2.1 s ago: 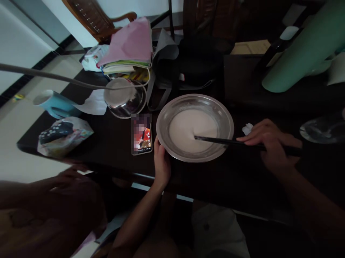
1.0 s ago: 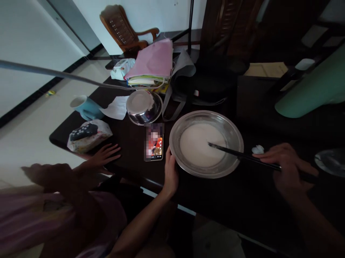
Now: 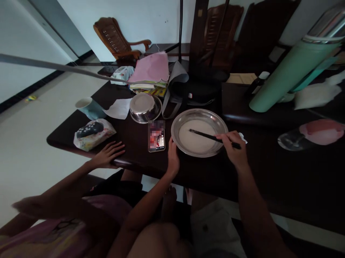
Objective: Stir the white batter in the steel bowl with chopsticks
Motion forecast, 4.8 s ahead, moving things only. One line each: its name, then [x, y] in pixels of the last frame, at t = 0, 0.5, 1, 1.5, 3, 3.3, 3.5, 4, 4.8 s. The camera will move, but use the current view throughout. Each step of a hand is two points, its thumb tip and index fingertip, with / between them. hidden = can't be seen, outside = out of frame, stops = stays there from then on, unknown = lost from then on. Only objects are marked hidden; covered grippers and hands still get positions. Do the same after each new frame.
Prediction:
pair of black chopsticks: [213, 138] [212, 141] [214, 141] [214, 140] [225, 140] [231, 137] [227, 141] [228, 141] [225, 136]
right hand: [222, 136]/[216, 140] [223, 137]/[216, 142] [223, 134]/[218, 141] [224, 134]/[218, 140] [235, 132]/[227, 140] [240, 130]/[231, 138] [236, 132]/[227, 141] [240, 133]/[231, 142] [234, 132]/[227, 137]

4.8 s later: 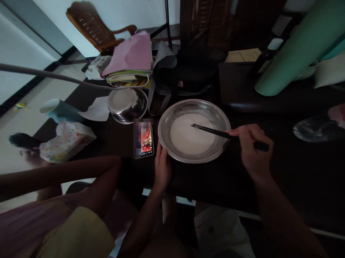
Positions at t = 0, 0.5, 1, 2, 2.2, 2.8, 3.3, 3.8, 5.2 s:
pair of black chopsticks: [227, 135] [223, 137] [222, 139] [220, 139] [243, 143] [229, 143] [227, 143] [225, 140] [239, 141]
right hand: [240, 129]/[229, 137] [234, 130]/[224, 138] [232, 131]/[222, 140] [233, 132]/[225, 140] [260, 132]/[246, 145] [241, 131]/[230, 142] [239, 130]/[230, 142] [236, 130]/[229, 141] [255, 128]/[243, 143]

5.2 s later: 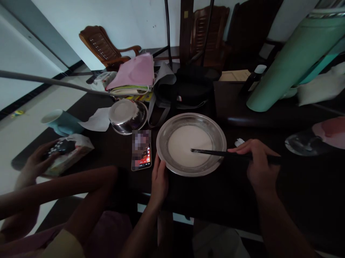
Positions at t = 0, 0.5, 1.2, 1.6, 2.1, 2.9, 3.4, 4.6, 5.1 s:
pair of black chopsticks: [234, 155] [234, 156] [213, 156] [227, 158] [228, 159] [219, 153] [218, 153] [247, 150] [249, 143]
left hand: [163, 158]/[162, 148] [163, 159]/[162, 147] [164, 158]/[162, 147] [164, 158]/[162, 147] [164, 158]/[162, 146] [163, 158]/[162, 147] [164, 158]/[162, 147] [168, 158]/[167, 148] [172, 160]/[168, 151]
right hand: [248, 143]/[238, 157] [247, 143]/[237, 158] [220, 151]/[215, 157] [237, 145]/[228, 158] [237, 145]/[229, 159] [224, 149]/[218, 154] [225, 148]/[219, 155] [251, 134]/[245, 150] [261, 125]/[245, 142]

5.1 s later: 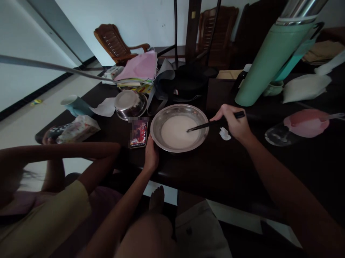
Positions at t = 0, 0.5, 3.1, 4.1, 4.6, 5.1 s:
pair of black chopsticks: [215, 122] [213, 126] [220, 128] stops
left hand: [160, 139]/[158, 132] [152, 133]/[158, 130] unknown
right hand: [220, 106]/[214, 123] [216, 113]/[212, 126] [233, 111]/[233, 120] [234, 113]/[228, 117] [236, 112]/[229, 117] [234, 113]/[226, 116]

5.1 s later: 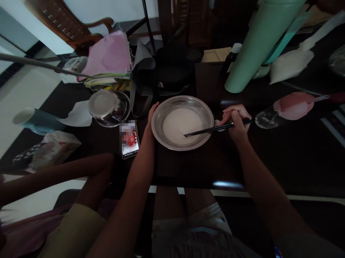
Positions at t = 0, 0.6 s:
pair of black chopsticks: [217, 128] [205, 129]
right hand: [231, 111]/[222, 114] [215, 118]/[210, 118]

